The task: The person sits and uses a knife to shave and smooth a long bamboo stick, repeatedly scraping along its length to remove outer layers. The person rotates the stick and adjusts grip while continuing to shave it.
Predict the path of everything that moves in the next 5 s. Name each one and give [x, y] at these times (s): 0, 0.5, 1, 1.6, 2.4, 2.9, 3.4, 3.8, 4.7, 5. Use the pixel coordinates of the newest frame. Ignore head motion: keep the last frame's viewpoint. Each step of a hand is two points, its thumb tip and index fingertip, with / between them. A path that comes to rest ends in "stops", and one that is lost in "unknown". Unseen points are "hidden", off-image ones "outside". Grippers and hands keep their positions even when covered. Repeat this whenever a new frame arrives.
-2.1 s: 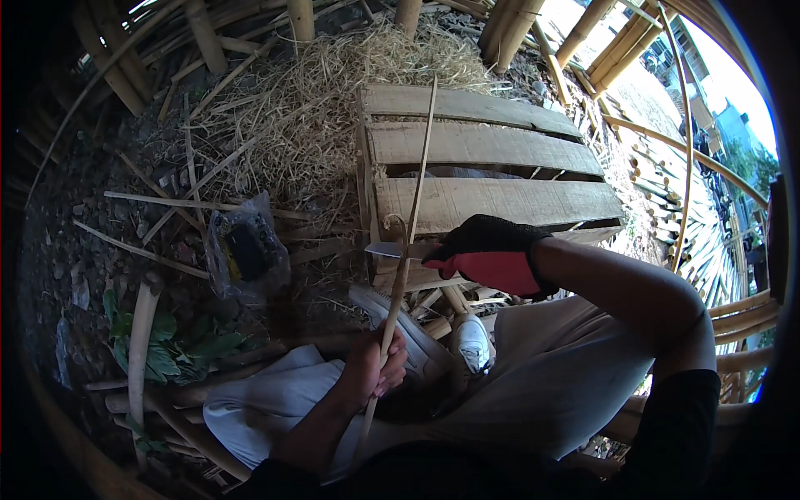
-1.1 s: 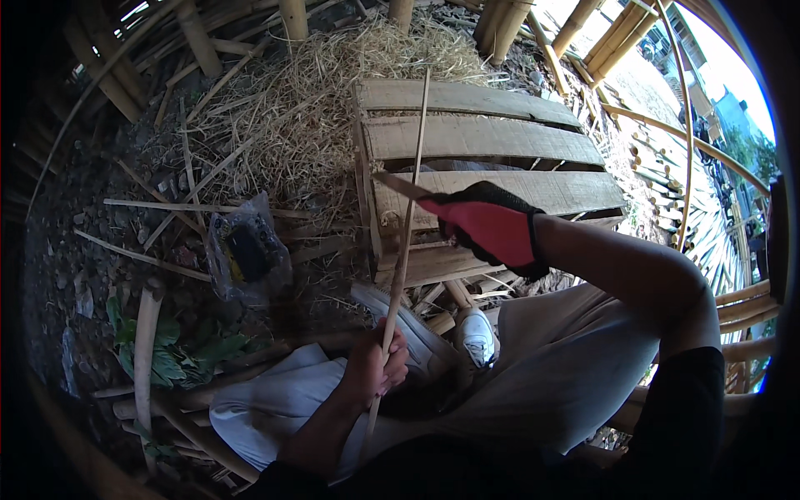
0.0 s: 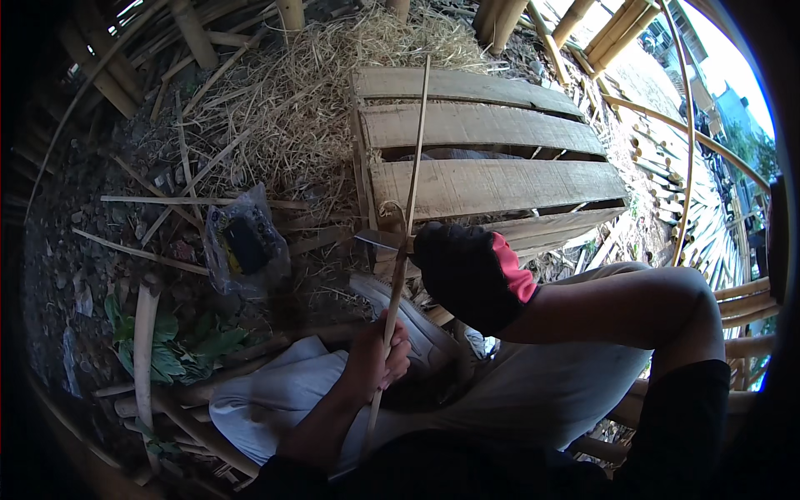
knife with pink handle: [410, 245] [403, 245] [418, 237] [420, 254] [417, 261] [418, 255] [400, 255] [411, 256] [400, 242] [404, 244]
left hand: [385, 308]/[396, 344] [391, 320]/[395, 341] [393, 314]/[399, 339] [390, 307]/[399, 342] [390, 311]/[402, 346] [391, 308]/[404, 344] [390, 313]/[402, 343] [384, 313]/[400, 341] [383, 305]/[398, 317] [388, 306]/[402, 322]
right hand: [429, 254]/[437, 250] [426, 252]/[430, 245] [437, 240]/[443, 236] [428, 250]/[441, 257] [422, 271]/[437, 279] [439, 269]/[441, 260] [441, 268]/[443, 266] [426, 250]/[433, 240] [418, 249]/[423, 244] [417, 255]/[438, 241]

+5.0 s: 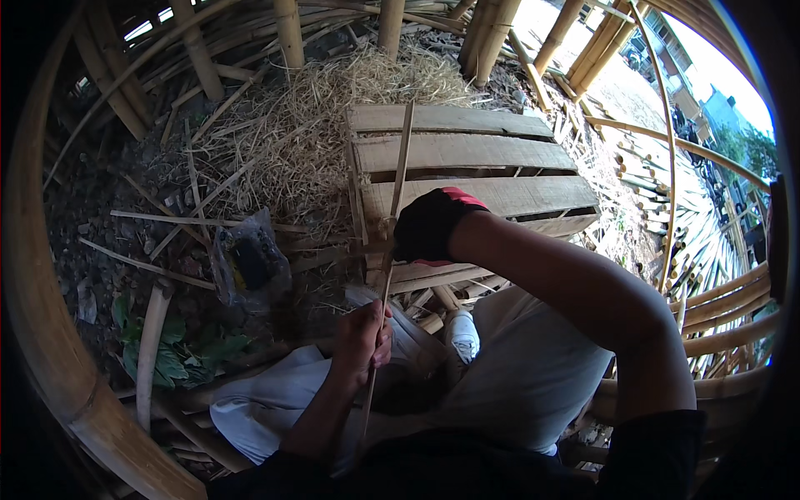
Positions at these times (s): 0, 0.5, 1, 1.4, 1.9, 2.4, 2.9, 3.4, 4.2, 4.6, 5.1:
long bamboo stick: [389, 250] [385, 254] [381, 251] [380, 254] [378, 257] [370, 256] [365, 258] [356, 279] [362, 282] stops
knife with pink handle: [388, 246] [386, 242] [383, 239] [382, 241] [382, 169] [418, 175] [427, 176] [436, 176] stops
left hand: [376, 302]/[389, 318] [369, 300]/[387, 316] [365, 297]/[385, 313] [366, 297]/[384, 313] [373, 298]/[390, 314] [363, 298]/[383, 312] [348, 292]/[363, 277] [357, 304]/[345, 267] [373, 324]/[353, 306] [372, 336]/[350, 307] [363, 366]/[343, 329]
right hand: [399, 257]/[418, 247] [400, 252]/[411, 237] [404, 249]/[402, 242] [406, 252]/[398, 247] [389, 178]/[396, 190] [405, 178]/[429, 170] [379, 232]/[365, 216] [367, 261]/[358, 242] [381, 224]/[372, 212] [382, 226]/[372, 212] [376, 232]/[369, 221]

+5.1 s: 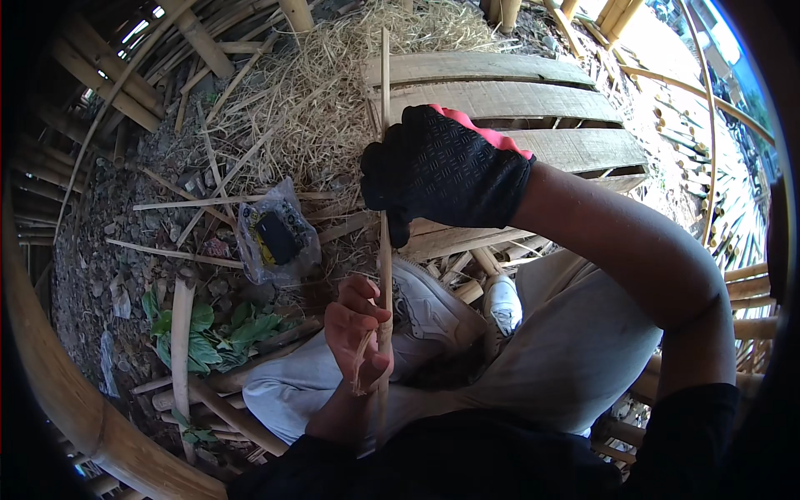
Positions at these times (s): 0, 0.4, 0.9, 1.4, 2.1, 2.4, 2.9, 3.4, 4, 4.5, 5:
long bamboo stick: [386, 265] [391, 269] [381, 271] [364, 277] [374, 271] [379, 271] [381, 249] [388, 255] [380, 262] [387, 258] [375, 254]
left hand: [389, 360]/[368, 317] [345, 359]/[379, 343] [318, 329]/[363, 291] [370, 340]/[413, 331] [390, 336]/[422, 323] [393, 328]/[422, 320] [373, 299]/[395, 303] [392, 296]/[401, 290] [369, 296]/[404, 308] [366, 296]/[406, 324] [356, 284]/[394, 310]
right hand: [401, 201]/[393, 188] [406, 207]/[395, 195] [396, 207]/[387, 192] [370, 213]/[368, 192] [387, 206]/[377, 192] [395, 203]/[392, 188] [397, 139]/[382, 79] [421, 265]/[409, 243] [408, 272]/[415, 255] [414, 290]/[411, 275] [407, 265]/[427, 230]

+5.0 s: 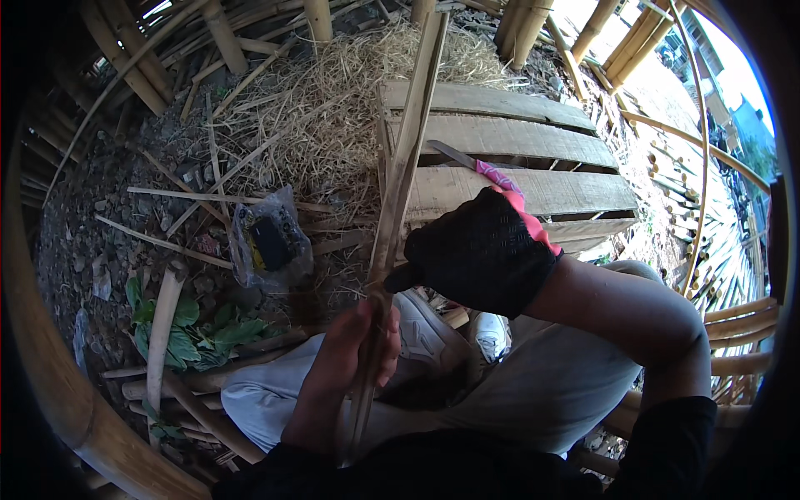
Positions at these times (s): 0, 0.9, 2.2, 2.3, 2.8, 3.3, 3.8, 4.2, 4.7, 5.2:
long bamboo stick: [380, 272] [386, 217] [370, 215] [368, 215] [376, 218] [377, 214] [354, 209] [346, 208] [351, 214] [354, 211]
left hand: [358, 299]/[391, 328] [362, 299]/[387, 340] [344, 323]/[381, 359] [341, 323]/[380, 359] [347, 330]/[380, 367] [346, 324]/[382, 361] [329, 318]/[360, 359] [329, 316]/[354, 359] [330, 324]/[363, 366] [333, 320]/[366, 359]
right hand: [411, 286]/[432, 255] [431, 238]/[433, 235] [423, 237]/[395, 203] [413, 236]/[395, 193] [419, 248]/[384, 186] [416, 240]/[392, 187] [384, 242]/[380, 192] [366, 234]/[363, 174] [374, 223]/[370, 191] [368, 230]/[376, 189]

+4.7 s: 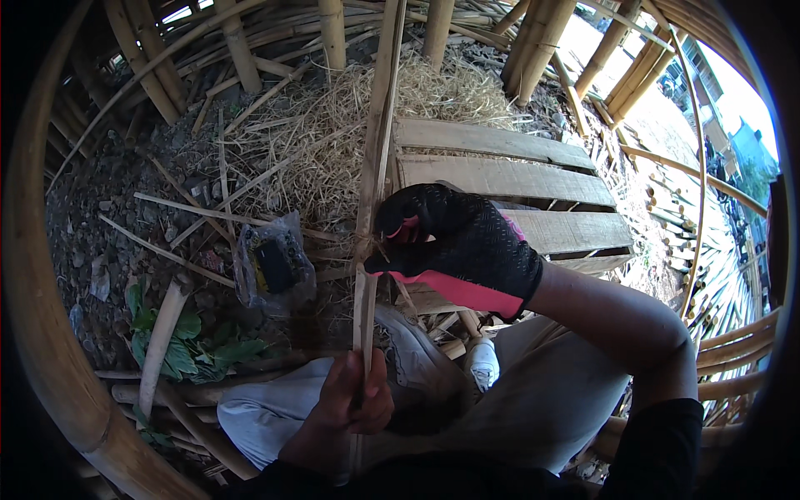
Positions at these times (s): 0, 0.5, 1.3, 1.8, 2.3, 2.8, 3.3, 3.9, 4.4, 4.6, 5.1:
long bamboo stick: [368, 250] [371, 248] [404, 263] [427, 274] [376, 237] [394, 246] [406, 245] [420, 254] [418, 264] stops
knife with pink handle: [446, 187] [446, 187] [446, 187] [446, 187] [446, 187] [484, 203] [474, 206] [514, 141] [441, 218] [429, 245] [433, 251]
left hand: [341, 350]/[369, 390] [343, 346]/[373, 384] [364, 348]/[391, 387] [384, 354]/[405, 393] [349, 320]/[372, 350] [359, 343]/[392, 376] [381, 332]/[399, 331] [391, 329]/[418, 332] [398, 331]/[406, 351] [399, 332]/[408, 352] [403, 341]/[408, 354]
right hand: [389, 260]/[387, 230] [385, 266]/[394, 229] [424, 264]/[433, 239] [454, 280]/[454, 270] [462, 231]/[479, 215] [478, 232]/[494, 216] [478, 218]/[493, 209] [508, 156]/[514, 167] [458, 233]/[454, 237] [445, 251]/[447, 254] [439, 259]/[447, 274]

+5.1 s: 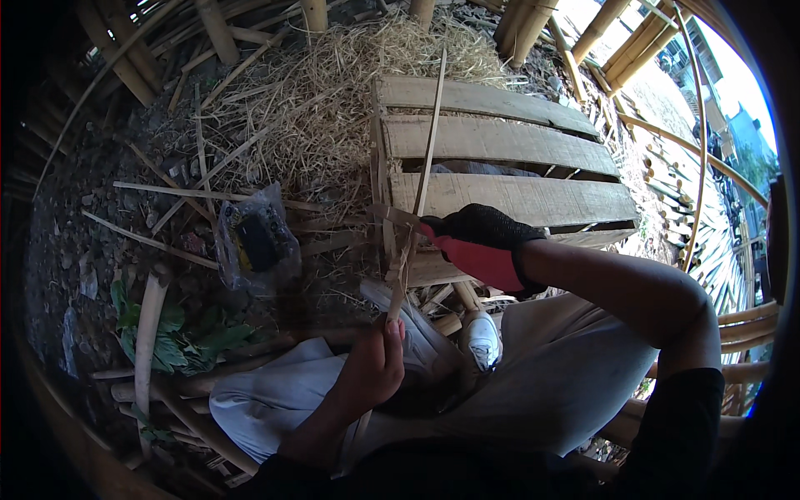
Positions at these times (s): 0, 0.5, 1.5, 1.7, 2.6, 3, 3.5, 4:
right hand: [430, 233]/[439, 249] [433, 246]/[431, 239] [433, 238]/[440, 231] [436, 246]/[439, 230] [454, 237]/[443, 197] [441, 257]/[446, 246] [441, 235]/[447, 231] [457, 257]/[467, 234]

